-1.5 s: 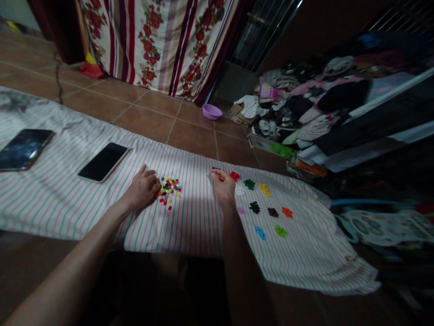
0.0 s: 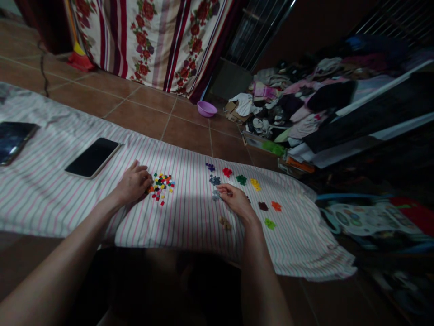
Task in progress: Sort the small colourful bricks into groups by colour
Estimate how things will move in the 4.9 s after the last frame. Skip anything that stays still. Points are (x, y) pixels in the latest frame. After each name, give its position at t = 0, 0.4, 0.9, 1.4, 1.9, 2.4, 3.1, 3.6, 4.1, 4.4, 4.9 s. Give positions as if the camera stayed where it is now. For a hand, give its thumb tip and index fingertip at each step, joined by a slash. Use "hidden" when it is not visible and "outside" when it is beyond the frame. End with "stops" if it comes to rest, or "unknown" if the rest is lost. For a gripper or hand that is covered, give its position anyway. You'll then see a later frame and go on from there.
small light blue brick: hidden hidden hidden hidden (172, 183) (172, 182) (171, 181) (171, 181) (171, 181) (176, 181) (221, 187)
left hand: (151, 178)/(150, 184) (150, 179)/(150, 184) (150, 178)/(150, 184) (150, 178)/(151, 183) (144, 180)/(152, 181) (145, 180)/(151, 180) (147, 180)/(152, 178) (159, 200)/(149, 174) stops
right hand: (221, 195)/(217, 189) (226, 191)/(218, 188) (220, 192)/(212, 189) (222, 189)/(213, 187) (190, 181)/(182, 181) (176, 183)/(170, 183) (176, 183)/(170, 183) (173, 184)/(170, 184) (173, 183)/(171, 183) (177, 184)/(176, 183) (223, 192)/(220, 189)

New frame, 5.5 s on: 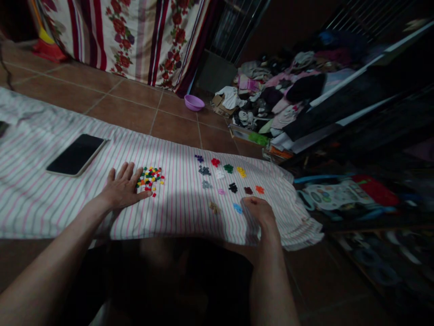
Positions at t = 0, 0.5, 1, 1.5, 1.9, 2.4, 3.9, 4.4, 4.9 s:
small yellow brick: hidden hidden hidden hidden (154, 185) (157, 182) (236, 175) hidden hidden
right hand: (245, 202)/(243, 206) (242, 200)/(240, 207) (216, 183)/(212, 185) (162, 187)/(156, 186) (157, 189)/(152, 190) (159, 186)/(157, 185) (233, 176)/(237, 175) unknown

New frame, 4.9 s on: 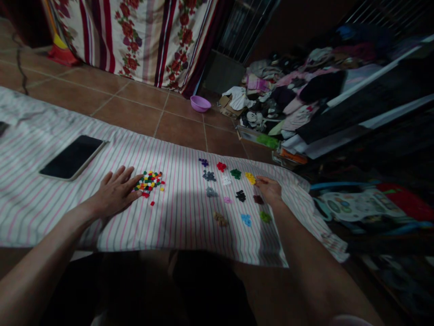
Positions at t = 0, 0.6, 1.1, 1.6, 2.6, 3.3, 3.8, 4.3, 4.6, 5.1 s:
small dark green brick: hidden hidden hidden hidden hidden (155, 170) (168, 170) (215, 166) (240, 167) (238, 170)
left hand: (138, 191)/(140, 177) (137, 191)/(139, 177) (131, 195)/(131, 177) (128, 193)/(133, 177) (136, 188)/(140, 175) stops

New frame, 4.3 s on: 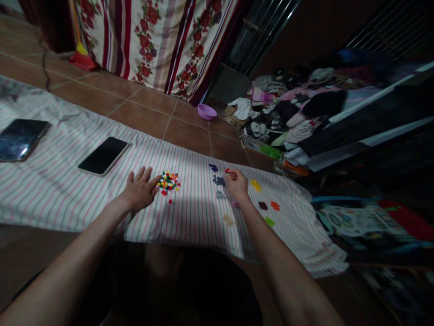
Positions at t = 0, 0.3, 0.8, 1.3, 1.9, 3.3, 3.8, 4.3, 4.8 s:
small dark green brick: (226, 172) (248, 174) (246, 178) hidden hidden hidden hidden hidden hidden
small dark green brick: hidden hidden hidden hidden hidden (173, 180) (188, 177) (244, 173) (244, 175)
right hand: (228, 175)/(227, 173) (248, 176)/(247, 175) (248, 179)/(245, 177) (247, 178)/(243, 176) (197, 177)/(192, 176) (177, 184)/(173, 184) (190, 181)/(187, 180) (242, 174)/(241, 173) (246, 176)/(242, 174)

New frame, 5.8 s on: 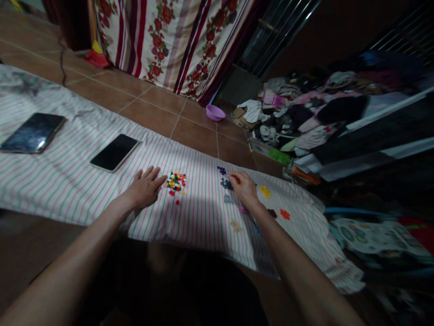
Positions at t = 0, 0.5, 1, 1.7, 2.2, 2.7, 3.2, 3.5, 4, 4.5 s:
small dark green brick: hidden hidden (177, 180) (184, 176) (225, 177) (259, 183) (253, 182) hidden hidden hidden
right hand: (232, 178)/(227, 176) (185, 181)/(180, 182) (177, 182)/(176, 184) (187, 180)/(185, 178) (226, 178)/(226, 178) (261, 183)/(260, 182) (255, 183)/(254, 183) (258, 182)/(254, 182) (225, 177)/(221, 175) (188, 190)/(183, 189)

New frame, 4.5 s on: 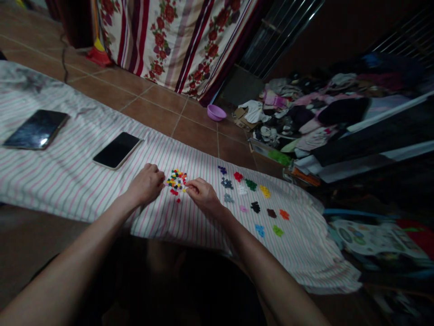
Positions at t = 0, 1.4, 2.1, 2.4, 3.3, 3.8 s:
small dark grey brick: hidden (181, 184) (195, 182) (208, 181) (227, 180) hidden
right hand: (189, 189)/(184, 188) (182, 188)/(181, 186) (196, 186)/(194, 181) (211, 184)/(207, 180) (229, 181)/(224, 181) (206, 181)/(200, 180)

